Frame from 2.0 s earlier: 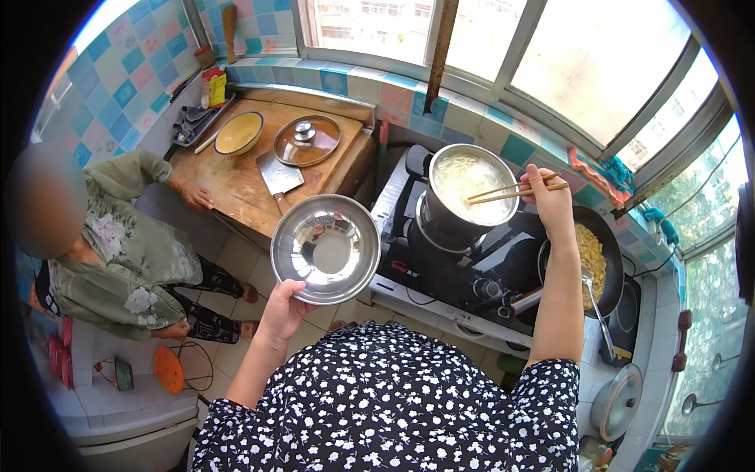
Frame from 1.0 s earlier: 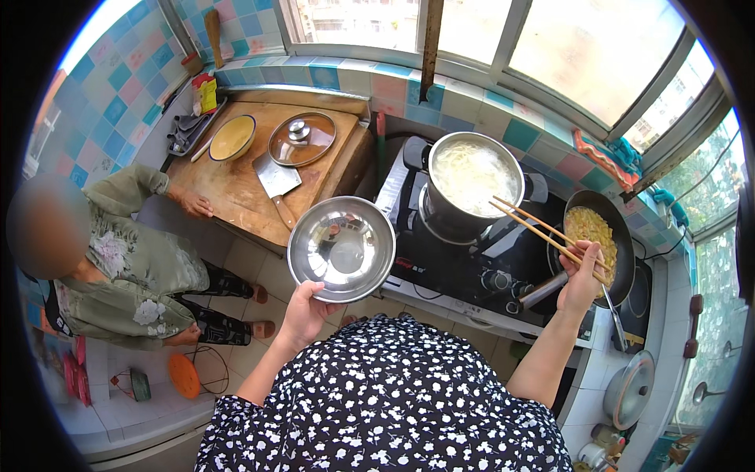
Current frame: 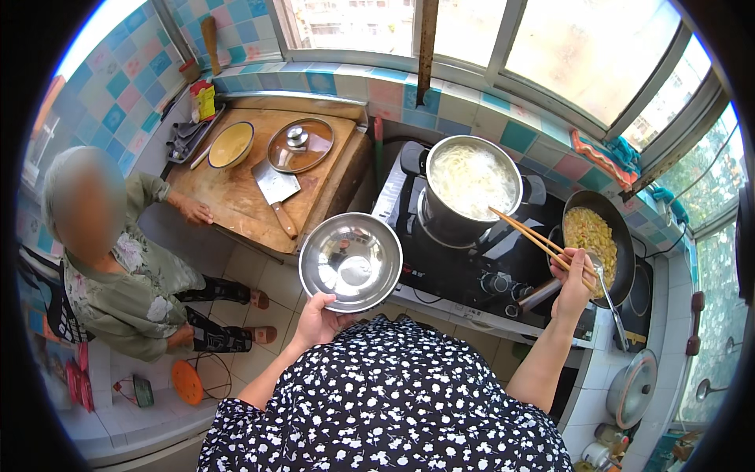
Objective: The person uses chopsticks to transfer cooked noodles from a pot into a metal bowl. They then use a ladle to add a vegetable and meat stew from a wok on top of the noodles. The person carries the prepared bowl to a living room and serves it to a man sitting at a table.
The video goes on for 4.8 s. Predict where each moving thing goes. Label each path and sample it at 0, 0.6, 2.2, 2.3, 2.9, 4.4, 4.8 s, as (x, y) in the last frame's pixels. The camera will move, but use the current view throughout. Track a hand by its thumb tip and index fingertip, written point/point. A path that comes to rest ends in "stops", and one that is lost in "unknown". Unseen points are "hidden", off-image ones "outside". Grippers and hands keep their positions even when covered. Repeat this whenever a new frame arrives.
stainless steel bowl: (350, 262) (348, 268) (352, 263) (352, 264) (377, 256) (371, 266) (370, 266)
pair of wooden chopsticks: (544, 244) (543, 247) (500, 240) (486, 242) (382, 269) (499, 244) (520, 242)
left hand: (331, 297)/(344, 283) (330, 302)/(343, 289) (331, 295)/(346, 285) (332, 290)/(347, 282) (352, 278)/(370, 272) (351, 295)/(364, 283) (351, 295)/(364, 284)
right hand: (584, 250)/(566, 251) (581, 252)/(565, 252) (505, 264)/(509, 256) (483, 274)/(489, 263) (395, 309)/(393, 292) (559, 265)/(540, 263) (569, 265)/(553, 261)

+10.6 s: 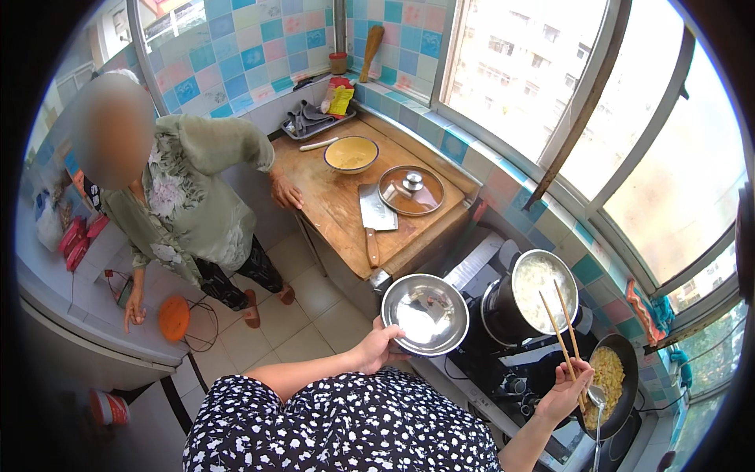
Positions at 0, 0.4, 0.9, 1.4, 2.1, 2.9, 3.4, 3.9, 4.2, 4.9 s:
stainless steel bowl: (425, 314) (419, 310) (411, 310) (415, 312) (421, 310) (423, 315) (421, 313) (413, 306) (413, 303) (410, 300)
pair of wooden chopsticks: (565, 346) (574, 339) (566, 329) (568, 345) (558, 333) (584, 314) (581, 322) (584, 320) (577, 320) (569, 310)
left hand: (403, 332)/(401, 319) (401, 330)/(391, 314) (394, 330)/(383, 314) (395, 333)/(387, 316) (398, 331)/(404, 319) (397, 333)/(401, 320) (398, 335)/(396, 317) (393, 330)/(388, 314) (395, 325)/(384, 309) (392, 323)/(381, 309)
right hand: (592, 372)/(580, 364) (601, 367)/(585, 352) (595, 356)/(579, 345) (596, 366)/(582, 362) (568, 333)/(566, 334) (589, 310)/(588, 313) (600, 313)/(588, 319) (614, 321)/(601, 323) (607, 318)/(594, 323) (589, 306)/(585, 308)

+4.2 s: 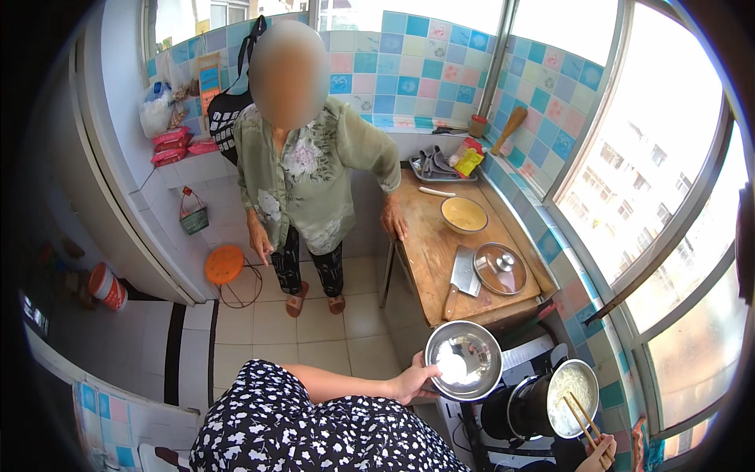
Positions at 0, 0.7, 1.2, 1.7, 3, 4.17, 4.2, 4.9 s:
left hand: (442, 371)/(436, 354) (440, 368)/(433, 353) (443, 374)/(439, 358) (438, 371)/(446, 370) unknown
right hand: (612, 434)/(599, 435) (601, 422)/(596, 423) (606, 428)/(594, 435) (612, 434)/(601, 432) (600, 428)/(590, 426) (603, 427)/(595, 427) (603, 428)/(596, 429) (599, 417)/(588, 419)

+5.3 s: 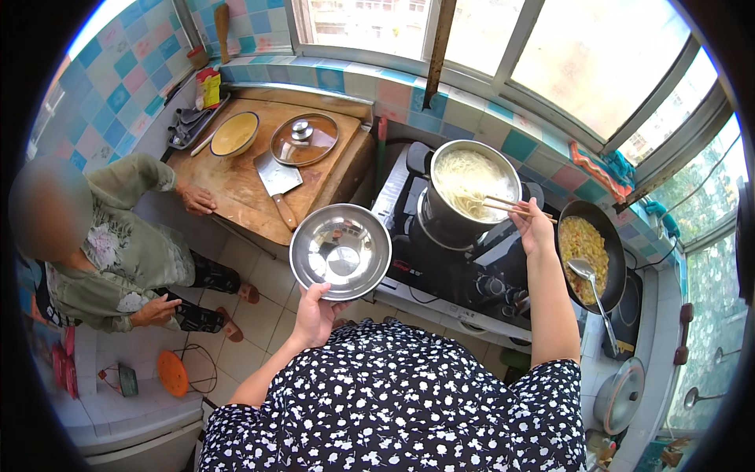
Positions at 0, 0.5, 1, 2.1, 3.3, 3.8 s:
pair of wooden chopsticks: (517, 208) (526, 200) (526, 189) (509, 184) (538, 205) (536, 220)
right hand: (533, 197)/(519, 203) (551, 205)/(536, 204) (549, 183)/(538, 186) (514, 168)/(507, 176) (563, 206)/(549, 205) (555, 219)/(547, 221)

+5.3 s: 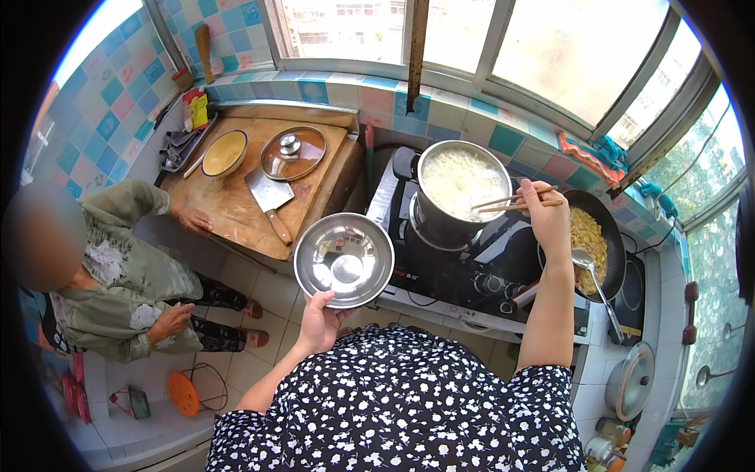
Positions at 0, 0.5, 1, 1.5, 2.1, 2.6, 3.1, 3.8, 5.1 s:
pair of wooden chopsticks: (517, 202) (476, 187) (513, 190) (494, 180) (505, 177) (509, 189) (497, 192) (526, 238) (520, 242)
right hand: (527, 179)/(523, 191) (474, 177)/(476, 181) (514, 175)/(517, 182) (496, 162)/(493, 172) (515, 161)/(513, 168) (509, 174)/(508, 181) (521, 175)/(510, 181) (552, 233)/(540, 236) (544, 241)/(534, 245)

